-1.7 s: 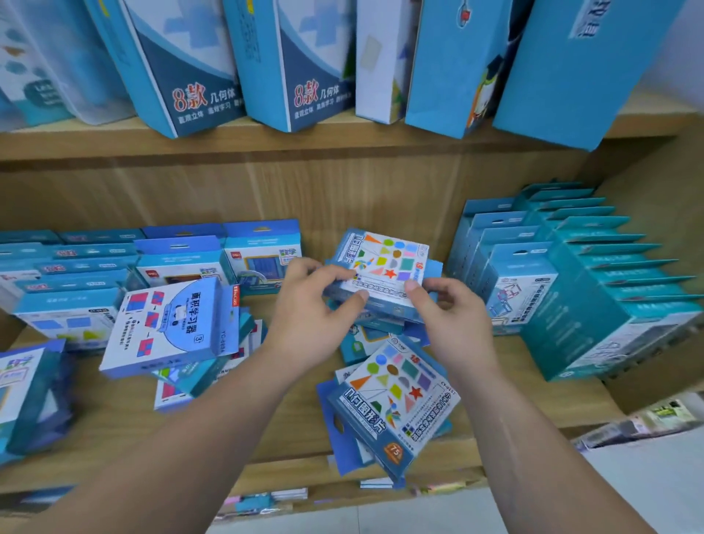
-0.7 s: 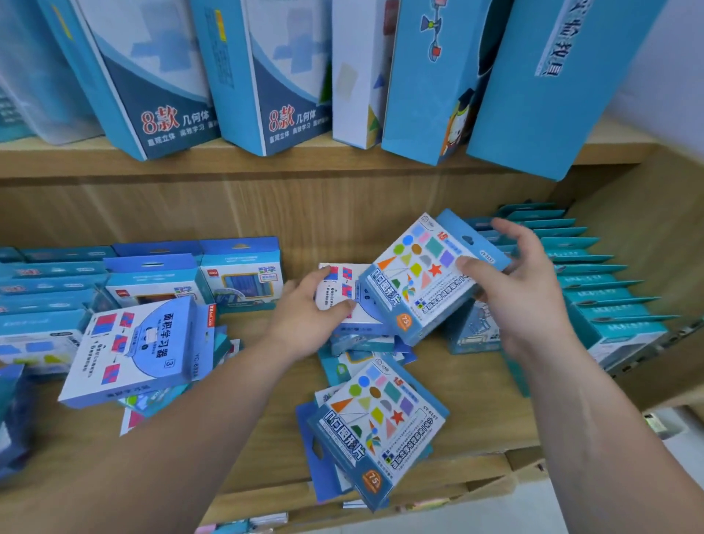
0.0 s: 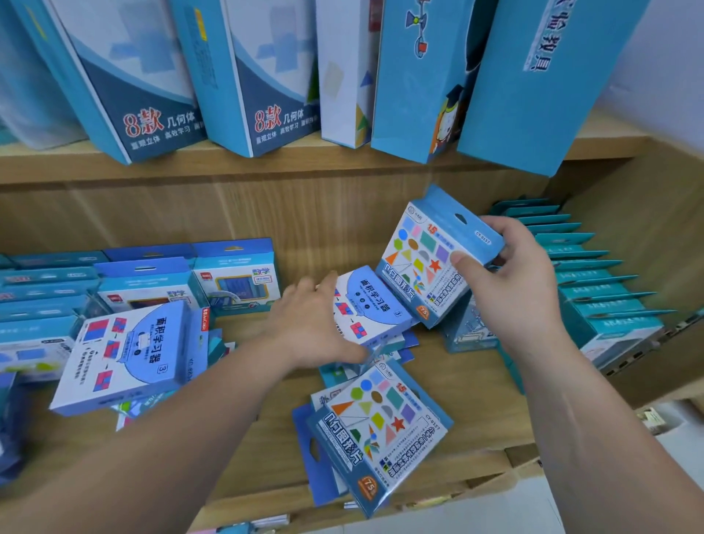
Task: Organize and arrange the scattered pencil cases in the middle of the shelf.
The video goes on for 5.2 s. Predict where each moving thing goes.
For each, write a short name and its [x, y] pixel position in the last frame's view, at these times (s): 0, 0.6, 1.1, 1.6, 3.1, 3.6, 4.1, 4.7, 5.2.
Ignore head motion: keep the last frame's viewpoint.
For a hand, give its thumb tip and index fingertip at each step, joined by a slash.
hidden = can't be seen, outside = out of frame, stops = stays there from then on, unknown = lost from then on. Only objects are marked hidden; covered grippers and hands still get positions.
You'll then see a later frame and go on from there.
geometric shapes box: [435, 255] [323, 253] [324, 236] [321, 267] [306, 257] stops
blue and white area-learning box: [366, 307] [279, 351] [263, 383] [269, 365] [293, 255] [395, 236] [400, 239] [411, 236] [394, 254]
geometric shapes box: hidden [367, 319] [367, 319] [367, 319] [367, 319] [367, 319] [367, 319] [388, 316] [368, 325]
left hand: [370, 356]/[336, 272] [294, 403]/[250, 304] [276, 431]/[243, 339] [290, 407]/[250, 330] [246, 367]/[231, 306] [372, 318]/[335, 253] [380, 315]/[336, 252] [411, 341]/[394, 288] [389, 356]/[377, 294]
right hand: [456, 250]/[471, 225] [353, 248]/[341, 221] [358, 233]/[356, 208] [343, 254]/[343, 230] [354, 267]/[364, 243] [424, 245]/[425, 208] [413, 239]/[408, 209] [424, 238]/[426, 211] [406, 256]/[406, 229]

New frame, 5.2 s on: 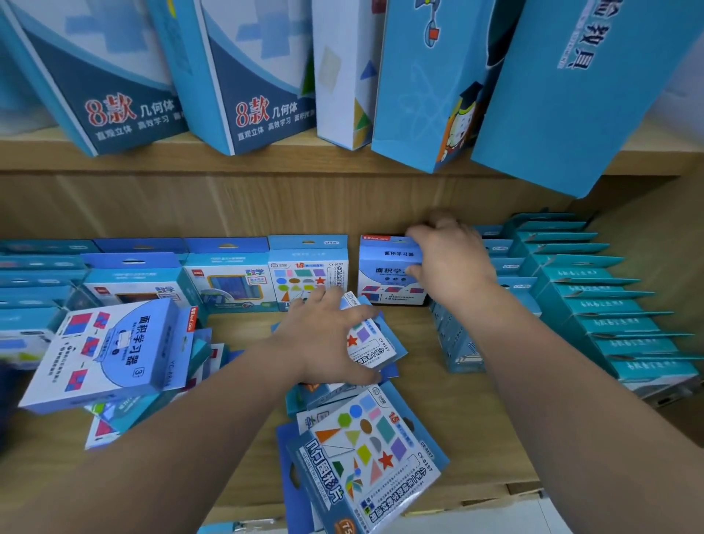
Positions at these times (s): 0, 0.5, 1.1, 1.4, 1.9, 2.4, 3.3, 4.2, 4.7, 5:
geometric shapes box: [363, 338] [345, 341] [316, 322] [347, 301] [316, 263] [299, 276] [305, 287] stops
geometric shapes box: [365, 457] [365, 457] [365, 457] [365, 457] [365, 457] [365, 457] [365, 457] [367, 454] [377, 376] [420, 333]
teal counting sticks box: hidden hidden [329, 383] [329, 383] [329, 383] [329, 383] [311, 367] [318, 385] [318, 385] [320, 370]
left hand: [382, 376]/[376, 305] [344, 399]/[308, 295] [333, 383]/[268, 291] [353, 375]/[280, 282] [335, 391]/[317, 314] [318, 394]/[317, 331] [332, 390]/[312, 354] [339, 468]/[331, 423] [331, 399]/[327, 364] [331, 368]/[306, 317]
right hand: [410, 266]/[412, 237] [427, 262]/[415, 257] [360, 299]/[374, 287] [368, 298]/[389, 273] [347, 262]/[348, 227] [332, 271]/[325, 239] [377, 377]/[398, 365] [377, 454]/[390, 401] [395, 398]/[418, 362] [423, 349]/[453, 326]

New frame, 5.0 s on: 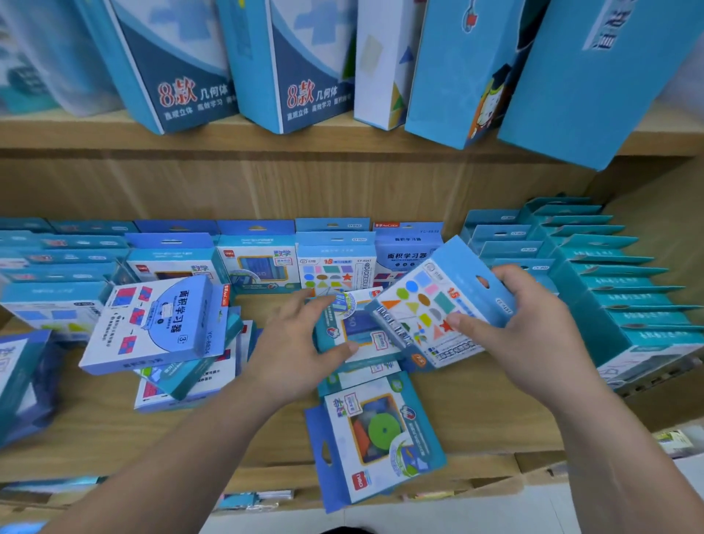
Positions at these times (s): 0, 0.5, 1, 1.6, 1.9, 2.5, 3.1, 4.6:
geometric shapes box: [442, 305] [472, 302] [490, 285] [334, 259] [331, 282] [336, 280] [335, 291] [335, 291]
teal counting sticks box: [357, 328] [392, 330] [428, 340] [416, 343] [416, 343] [416, 343] [405, 342] [246, 230]
left hand: [358, 338]/[332, 293] [381, 374]/[353, 299] [420, 379]/[392, 305] [305, 274]/[291, 243] [302, 292]/[294, 278] [311, 290]/[300, 288] [367, 338]/[356, 314] [213, 371]/[217, 332]
right hand: [446, 319]/[474, 297] [472, 314]/[507, 294] [489, 302]/[526, 275] [344, 272]/[343, 231] [351, 281]/[345, 242] [366, 275]/[374, 237] [408, 390]/[397, 296] [248, 233]/[263, 197]

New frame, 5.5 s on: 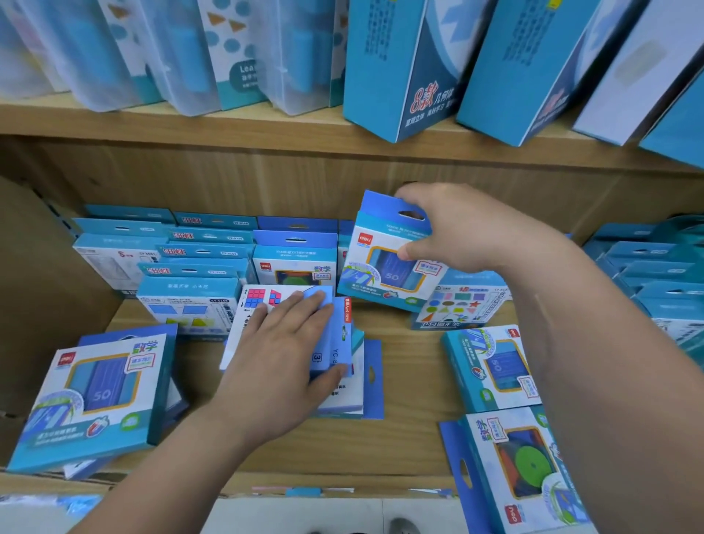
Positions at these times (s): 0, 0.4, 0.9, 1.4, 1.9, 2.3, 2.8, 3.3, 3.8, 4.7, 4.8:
teal counting sticks box: [394, 253] [379, 257] [372, 269] [396, 272] stops
teal box with green discs: [520, 471] [520, 471] [520, 471] [520, 471] [518, 468] [521, 473] [508, 449] [442, 309] [340, 254] [330, 282] [333, 285]
blue and white area-learning box: [286, 328] [286, 328] [287, 328] [284, 330] [284, 330] [284, 330] [284, 330] [293, 329] [296, 344] [294, 354] [298, 362]
left hand: [346, 364]/[330, 301] [341, 363]/[325, 311] [340, 364]/[326, 313] [460, 399]/[436, 354] [538, 498]/[476, 426] [522, 490]/[481, 426] [519, 435]/[517, 403] [339, 343]/[309, 302] [341, 369]/[315, 313] [327, 413]/[297, 312] [331, 423]/[298, 318]
right hand: [395, 253]/[395, 216] [383, 258]/[382, 231] [374, 270]/[376, 228] [514, 323]/[524, 312] [534, 479]/[541, 404] [531, 484]/[541, 407] [521, 453]/[534, 420] [457, 305]/[468, 269] [355, 253]/[363, 220] [344, 288]/[346, 249] [348, 294]/[349, 257]

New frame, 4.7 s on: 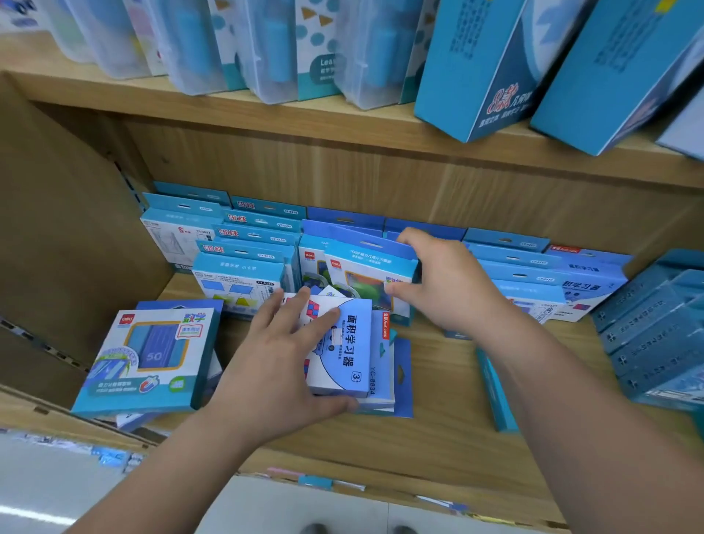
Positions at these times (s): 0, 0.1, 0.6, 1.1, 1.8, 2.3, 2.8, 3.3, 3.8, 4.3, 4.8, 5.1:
teal box with green discs: [372, 277] [374, 281] [354, 269] [337, 279] stops
blue and white area-learning box: [330, 344] [333, 351] [339, 365] [336, 367] [329, 365] [329, 365] [342, 358] [521, 342] [664, 319] [586, 296] [568, 298] [594, 301]
left hand: [360, 404]/[338, 303] [363, 414]/[339, 309] [367, 427]/[338, 321] [359, 422]/[326, 320] [246, 281]/[202, 215] [249, 277]/[196, 212] [333, 420]/[332, 288] [505, 405]/[462, 268] [550, 370]/[516, 304] [534, 358]/[510, 293] [527, 342]/[529, 304] [529, 342]/[532, 303]
right hand: [386, 285]/[391, 246] [389, 291]/[394, 256] [376, 274]/[383, 234] [355, 287]/[360, 251] [361, 272]/[378, 227] [380, 269]/[394, 258] [344, 357]/[375, 339] [548, 334]/[562, 289] [681, 322]/[690, 283] [615, 291]/[602, 260] [591, 316]/[590, 273] [577, 315]/[590, 270]

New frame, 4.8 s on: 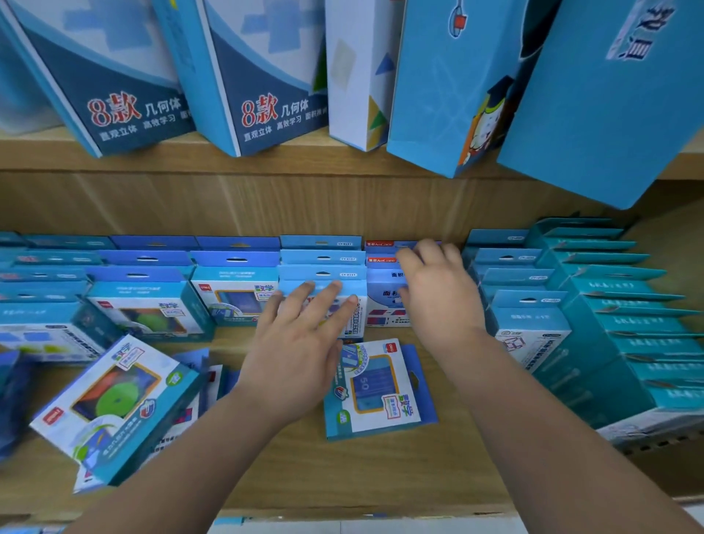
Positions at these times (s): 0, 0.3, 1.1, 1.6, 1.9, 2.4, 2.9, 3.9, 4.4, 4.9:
teal counting sticks box: [375, 388] [375, 388] [373, 395] [377, 422] [367, 396] [227, 315] [215, 315] [238, 306] stops
teal box with green discs: [117, 407] [117, 407] [117, 407] [117, 407] [117, 407] [173, 400] [176, 396] [188, 395] [264, 404] [287, 412]
blue and white area-learning box: [171, 431] [171, 431] [171, 431] [171, 431] [171, 431] [171, 431] [171, 431] [166, 452] [241, 471] [272, 482]
left hand: [336, 344]/[344, 304] [330, 345]/[339, 303] [366, 427]/[341, 345] [369, 447]/[340, 389] [339, 406]/[326, 374] [153, 375]/[153, 336] [108, 442]/[129, 358] [120, 418]/[101, 357] [207, 436]/[204, 365] [219, 415]/[202, 375]
right hand: [418, 305]/[407, 263] [399, 307]/[401, 261] [378, 419]/[392, 394] [396, 434]/[400, 392] [379, 409]/[406, 334] [238, 322]/[233, 266] [221, 317]/[211, 275] [142, 389]/[164, 355] [234, 409]/[252, 375] [273, 378]/[305, 394]

